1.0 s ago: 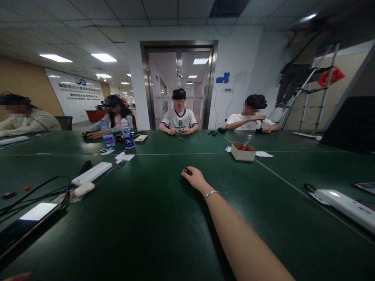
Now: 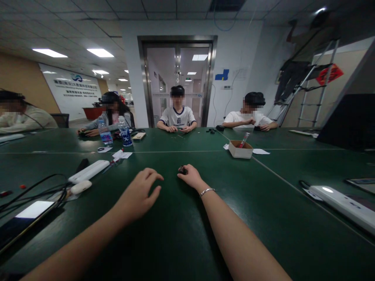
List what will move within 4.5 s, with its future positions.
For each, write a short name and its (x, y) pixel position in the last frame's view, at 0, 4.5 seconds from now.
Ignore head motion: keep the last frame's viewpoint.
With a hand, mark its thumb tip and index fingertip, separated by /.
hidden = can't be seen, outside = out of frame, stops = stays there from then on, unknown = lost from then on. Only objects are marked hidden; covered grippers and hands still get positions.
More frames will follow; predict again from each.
left hand: (158, 187)/(162, 180) (183, 165)/(181, 168)
right hand: (178, 175)/(179, 171) (182, 167)/(182, 168)

